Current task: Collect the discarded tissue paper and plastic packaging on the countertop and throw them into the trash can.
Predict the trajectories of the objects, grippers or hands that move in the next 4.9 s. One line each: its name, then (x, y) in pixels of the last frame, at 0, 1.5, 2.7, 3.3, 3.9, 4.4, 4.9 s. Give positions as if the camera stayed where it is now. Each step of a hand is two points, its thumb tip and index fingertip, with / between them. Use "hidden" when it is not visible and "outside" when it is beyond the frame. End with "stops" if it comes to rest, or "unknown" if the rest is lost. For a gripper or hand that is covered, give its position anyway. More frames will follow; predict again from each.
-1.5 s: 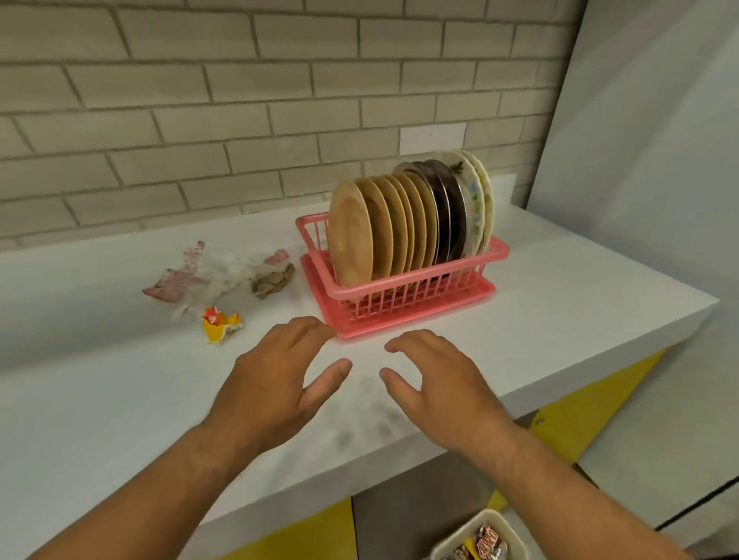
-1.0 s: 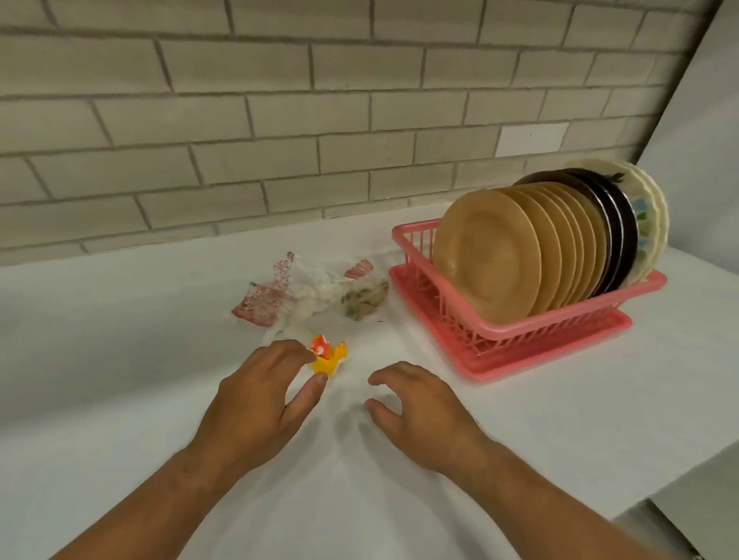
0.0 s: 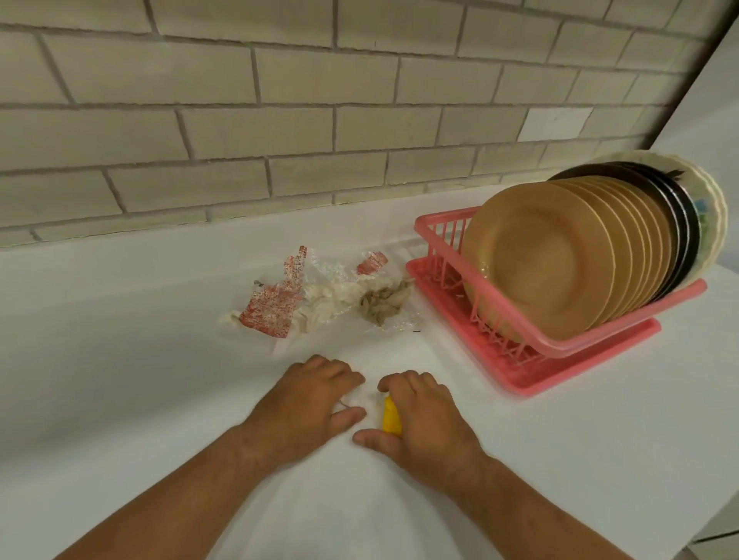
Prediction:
yellow and red snack wrapper: (390, 415) (446, 410) (692, 489) outside outside outside outside
large clear wrapper with red print: (275, 303) (280, 290) (565, 412) (704, 497) outside outside hidden
left hand: (363, 406)/(365, 377) (334, 325)/(343, 312) (595, 424)/(628, 383) (716, 506)/outside outside outside outside
right hand: (353, 439)/(376, 390) (416, 410)/(429, 401) (678, 510)/(682, 486) outside outside outside outside

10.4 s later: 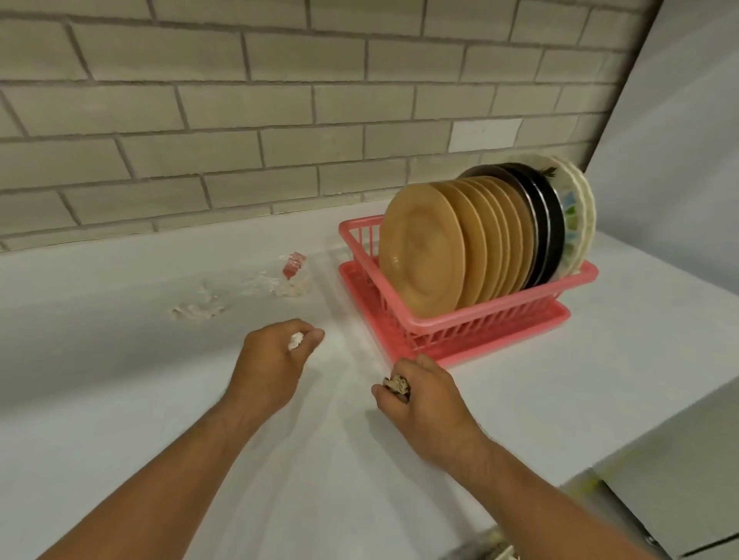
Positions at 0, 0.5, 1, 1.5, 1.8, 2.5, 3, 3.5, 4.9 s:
crumpled brown paper: (397, 387) (553, 445) hidden hidden hidden outside outside outside hidden
large crumpled white tissue: (297, 339) (444, 420) hidden hidden hidden hidden outside stops
left hand: (321, 331)/(321, 340) (479, 426)/(492, 433) (615, 496)/(594, 529) outside outside outside outside outside/(693, 541) (338, 382)/(324, 347)
right hand: (377, 386)/(400, 401) (567, 457)/(550, 464) (656, 482)/(700, 550) outside outside outside outside outside/(680, 527) (379, 396)/(375, 357)

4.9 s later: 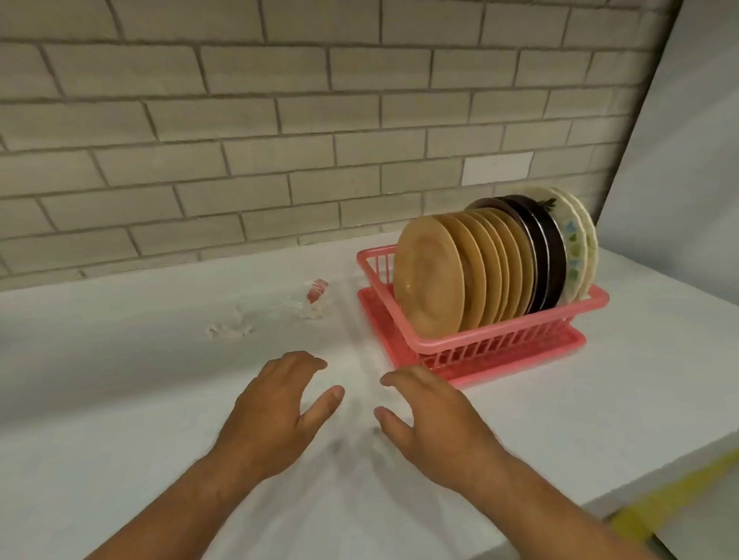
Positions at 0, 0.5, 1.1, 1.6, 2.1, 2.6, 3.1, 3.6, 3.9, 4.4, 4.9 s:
small clear wrapper with red label: (315, 291) (315, 291) (315, 291) (315, 291) (296, 314) (304, 360) (306, 388) (405, 409) (504, 432) (576, 515) hidden
twisted white tissue piece: (229, 331) (229, 331) hidden hidden hidden hidden hidden (302, 378) (377, 432) hidden hidden
left hand: (338, 390)/(330, 361) (253, 352)/(258, 342) (242, 321)/(235, 318) (231, 336)/(225, 353) (221, 311)/(228, 307) (243, 317)/(233, 328) (243, 345)/(211, 369) (334, 371)/(321, 387) (394, 429)/(400, 419) (553, 491)/(513, 554) outside
right hand: (375, 405)/(374, 370) (303, 328)/(313, 331) (332, 322)/(326, 305) (303, 307)/(317, 314) (291, 321)/(302, 327) (315, 335)/(317, 338) (308, 352)/(318, 370) (421, 404)/(417, 408) (488, 445)/(496, 425) (566, 529)/(591, 547) outside

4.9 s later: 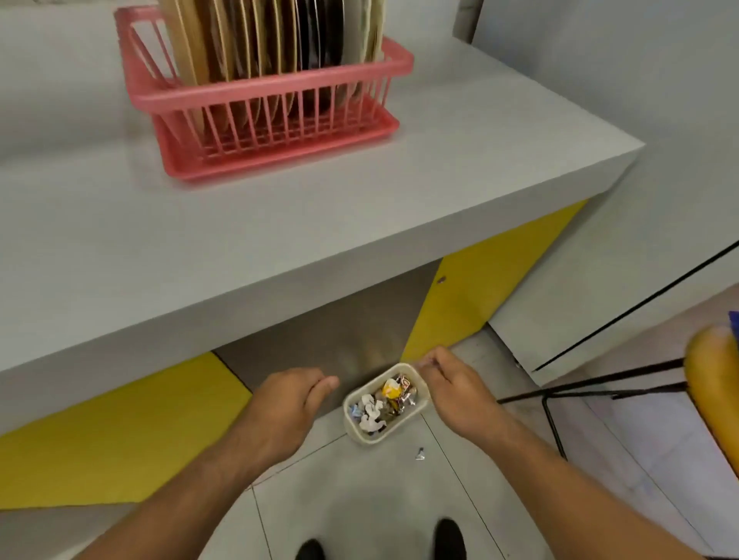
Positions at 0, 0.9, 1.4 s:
left hand: (336, 377)/(323, 405) (362, 442)/(367, 432) (388, 415)/(387, 408)
right hand: (423, 357)/(418, 374) (387, 411)/(388, 401) (403, 399)/(398, 398)

